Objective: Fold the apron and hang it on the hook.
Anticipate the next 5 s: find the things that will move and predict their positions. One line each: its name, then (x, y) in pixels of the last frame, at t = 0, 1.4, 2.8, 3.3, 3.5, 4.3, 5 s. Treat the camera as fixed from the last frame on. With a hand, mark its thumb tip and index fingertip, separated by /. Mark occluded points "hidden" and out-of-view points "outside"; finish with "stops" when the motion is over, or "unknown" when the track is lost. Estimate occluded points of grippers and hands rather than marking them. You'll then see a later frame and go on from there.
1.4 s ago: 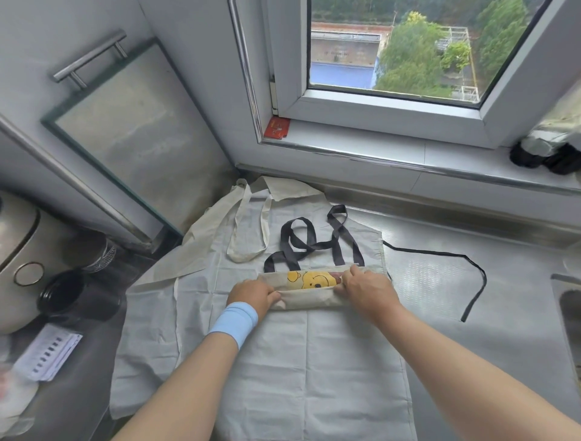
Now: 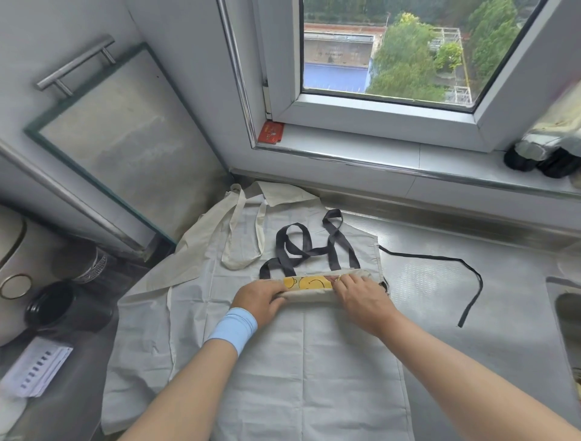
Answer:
beige cartoon-print apron with black straps: (310, 287) (308, 277) (289, 268) (283, 265) (293, 263) (246, 224) (258, 215)
left hand: (285, 297)/(287, 292) (299, 293)/(293, 272) (310, 279)/(304, 256) (317, 270)/(313, 243) (322, 269)/(319, 242) (265, 207)/(270, 209) (285, 209)/(277, 200)
right hand: (355, 301)/(342, 287) (329, 284)/(329, 276) (315, 224)/(305, 217) (306, 224)/(294, 237) (273, 227)/(285, 227) (307, 175)/(328, 193) (285, 202)/(298, 219)

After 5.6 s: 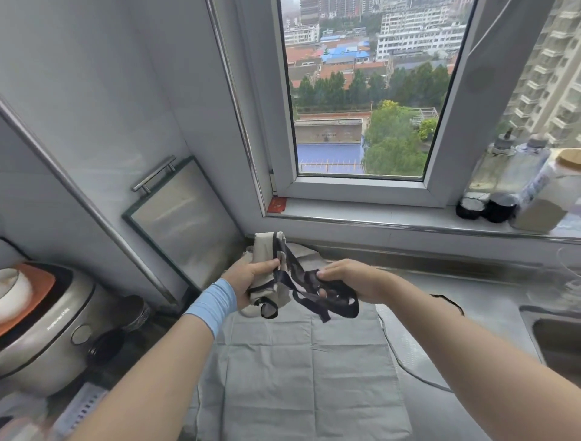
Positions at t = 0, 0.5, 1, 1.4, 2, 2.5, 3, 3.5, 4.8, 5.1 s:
beige cartoon-print apron with black straps: (269, 275) (279, 292) (290, 336) (292, 347) (297, 347) (296, 346) (288, 344) (287, 353) (290, 326) (289, 346)
left hand: (282, 266)/(286, 265) (295, 291)/(292, 288) (299, 330)/(281, 323) (286, 342)/(290, 320) (284, 335)/(301, 332) (310, 328)/(303, 332) (268, 324)/(272, 316) (269, 332)/(272, 340) (283, 316)/(286, 317) (289, 329)/(291, 331)
right hand: (319, 277)/(318, 287) (320, 293)/(329, 295) (343, 306)/(336, 289) (329, 339)/(323, 331) (335, 342)/(325, 337) (302, 321)/(306, 321) (341, 327)/(344, 331) (282, 336)/(292, 333) (298, 318)/(291, 315) (300, 320)/(311, 317)

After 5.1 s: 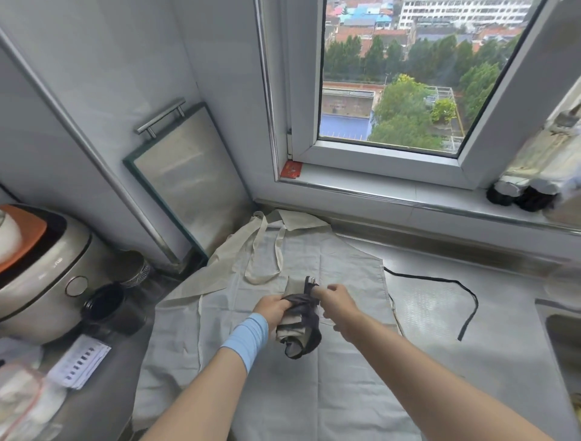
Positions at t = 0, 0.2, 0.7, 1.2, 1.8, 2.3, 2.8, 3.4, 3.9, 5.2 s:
beige cartoon-print apron with black straps: (299, 318) (307, 333) (305, 334) (301, 335) (309, 332) (319, 330) (323, 316) (285, 242) (247, 214) (199, 31)
left hand: (301, 301)/(302, 303) (309, 315)/(308, 327) (292, 322)/(295, 312) (279, 332)/(289, 320) (288, 329)/(291, 312) (304, 328)/(307, 293) (327, 302)/(333, 308) (290, 237)/(288, 243) (249, 209)/(252, 205) (191, 5)/outside
right hand: (312, 293)/(322, 290) (306, 315)/(323, 297) (304, 317)/(315, 287) (306, 327)/(299, 328) (307, 319)/(312, 330) (330, 310)/(325, 319) (319, 300)/(314, 302) (301, 218)/(304, 221) (243, 204)/(258, 192) outside

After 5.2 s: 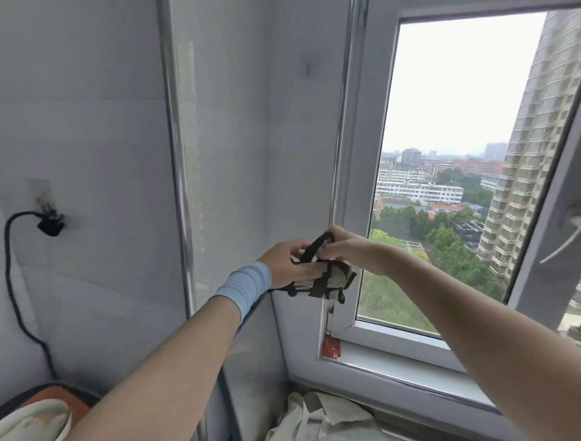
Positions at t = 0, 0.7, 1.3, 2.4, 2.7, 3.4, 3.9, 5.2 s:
beige cartoon-print apron with black straps: (321, 275) (317, 138) (308, 110) (305, 132) (308, 130) (309, 128) (303, 148) (309, 155)
left hand: (326, 266)/(322, 251) (307, 108)/(304, 117) (293, 87)/(291, 94) (262, 118)/(272, 108) (283, 132)/(286, 129) (287, 115)/(292, 119) (278, 143)/(280, 157) (337, 388)/(339, 383)
right hand: (316, 260)/(320, 249) (323, 93)/(322, 94) (320, 69)/(320, 74) (326, 122)/(319, 127) (325, 123)/(317, 125) (321, 108)/(316, 123) (313, 138)/(313, 141) (350, 401)/(349, 393)

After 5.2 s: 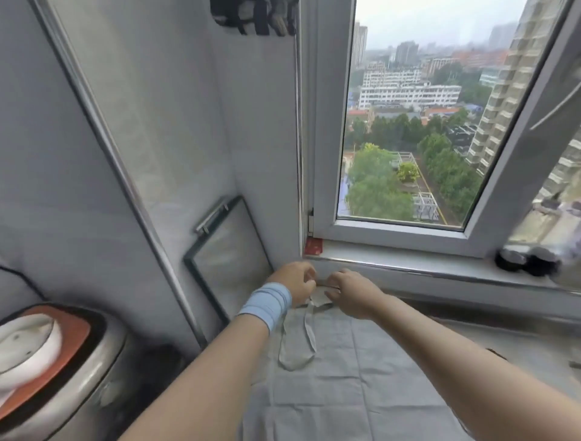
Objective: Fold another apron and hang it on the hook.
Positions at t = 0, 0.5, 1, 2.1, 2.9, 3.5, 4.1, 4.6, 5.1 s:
plain beige apron with cream straps: (327, 386) (347, 424) (416, 418) (393, 367) (399, 409) outside outside outside outside
pale apron with thin black ties: hidden (489, 353) (538, 376) stops
left hand: (312, 281)/(315, 276) (334, 397)/(334, 368) (380, 374)/(379, 360) (332, 283)/(327, 271) (313, 381)/(299, 365) outside outside outside outside
right hand: (326, 290)/(326, 284) (364, 406)/(359, 374) (415, 346)/(402, 324) (390, 315)/(393, 280) (347, 408)/(347, 390) outside outside outside outside

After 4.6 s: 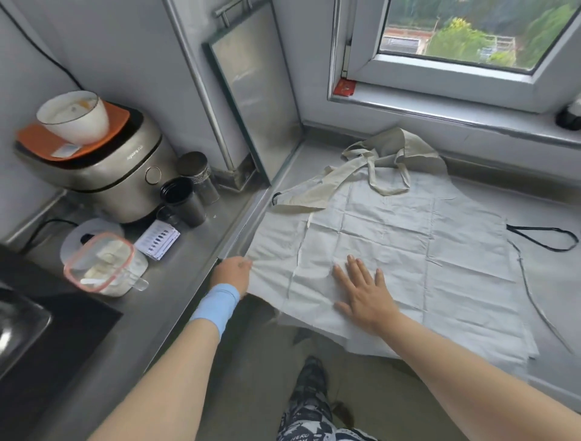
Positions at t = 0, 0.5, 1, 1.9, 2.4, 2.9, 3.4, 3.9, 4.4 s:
plain beige apron with cream straps: (386, 247) (424, 260) (418, 256) (402, 244) (405, 243) (402, 235) (396, 213) (410, 187) (417, 181)
left hand: (248, 260)/(248, 274) (346, 265)/(352, 246) (372, 261)/(378, 255) (375, 169)/(393, 171) (381, 169)/(388, 152) (366, 167)/(364, 170) (358, 154)/(367, 145) (379, 70)/(383, 77) (372, 83)/(374, 65)
right hand: (335, 298)/(337, 263) (365, 243)/(354, 248) (441, 275)/(438, 269) (407, 199)/(413, 205) (430, 198)/(433, 189) (396, 165)/(391, 163) (372, 141)/(371, 144) (411, 81)/(411, 81) (419, 71)/(420, 44)

